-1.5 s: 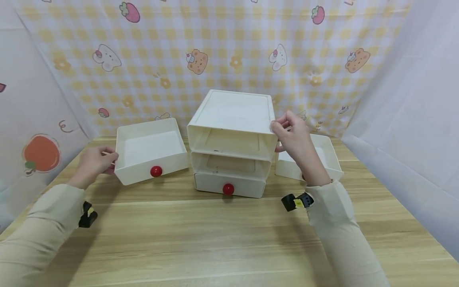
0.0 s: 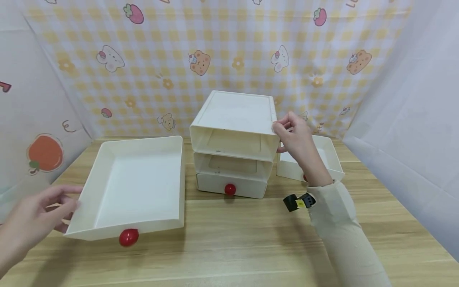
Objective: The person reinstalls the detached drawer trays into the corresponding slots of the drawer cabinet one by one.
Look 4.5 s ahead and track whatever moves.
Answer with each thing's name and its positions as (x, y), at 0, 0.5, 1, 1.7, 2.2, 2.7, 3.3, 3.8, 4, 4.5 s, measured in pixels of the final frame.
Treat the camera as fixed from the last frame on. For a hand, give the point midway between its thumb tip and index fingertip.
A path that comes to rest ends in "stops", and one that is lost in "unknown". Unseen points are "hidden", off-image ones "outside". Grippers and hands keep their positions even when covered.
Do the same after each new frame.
white drawer tray with red knob: (134, 188) (135, 201) (154, 205) (200, 214) (220, 218) (222, 213) (223, 207) (225, 206) stops
left hand: (77, 199) (76, 214) (97, 217) (145, 212) (168, 209) (171, 206) (174, 203) (176, 200) (177, 198) (179, 192)

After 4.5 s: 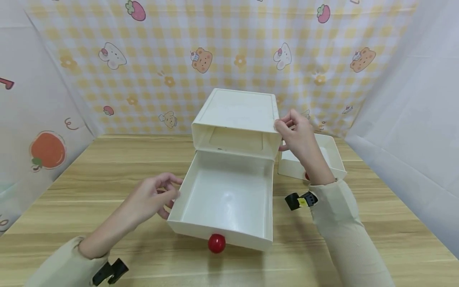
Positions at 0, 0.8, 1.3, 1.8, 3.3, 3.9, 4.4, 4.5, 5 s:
white drawer tray with red knob: (227, 200) (229, 188) (232, 180) (231, 180) (232, 180) (232, 180) (232, 178) (232, 178) (233, 174)
left hand: (180, 189) (186, 172) (191, 163) (191, 162) (213, 220) (208, 227) (211, 220) (211, 219) (213, 209)

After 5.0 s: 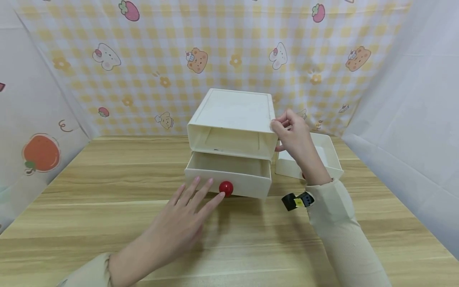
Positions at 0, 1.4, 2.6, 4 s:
left hand: (209, 210) (215, 188) (216, 186) (195, 110)

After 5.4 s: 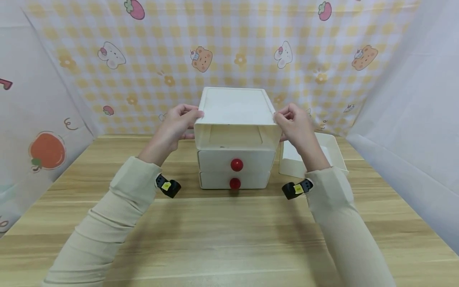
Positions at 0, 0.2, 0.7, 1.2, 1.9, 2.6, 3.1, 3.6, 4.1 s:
right hand: (275, 116) (275, 115) (278, 112) (277, 111) (303, 117) (346, 152) (343, 162) stops

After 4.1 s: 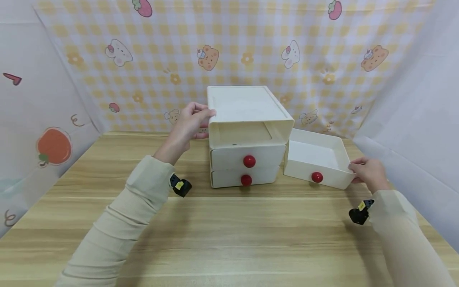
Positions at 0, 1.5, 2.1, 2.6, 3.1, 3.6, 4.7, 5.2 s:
white drawer tray with red knob: (318, 159) (337, 176) (353, 192) (336, 193) (309, 190) (289, 191) (267, 177) (263, 172)
right hand: (349, 166) (382, 184) (419, 202) (406, 202) (376, 199) (356, 191) (329, 178) (318, 173)

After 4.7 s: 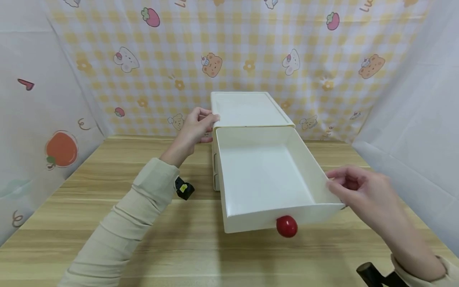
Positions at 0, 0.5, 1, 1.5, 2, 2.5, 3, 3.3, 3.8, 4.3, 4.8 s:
white drawer tray with red knob: (271, 177) (267, 172) (266, 169) (265, 164) (263, 159) (262, 156) (261, 153) stops
right hand: (328, 180) (319, 176) (315, 171) (311, 161) (307, 153) (303, 146) (299, 142) (298, 139) (297, 138) (296, 156) (273, 186)

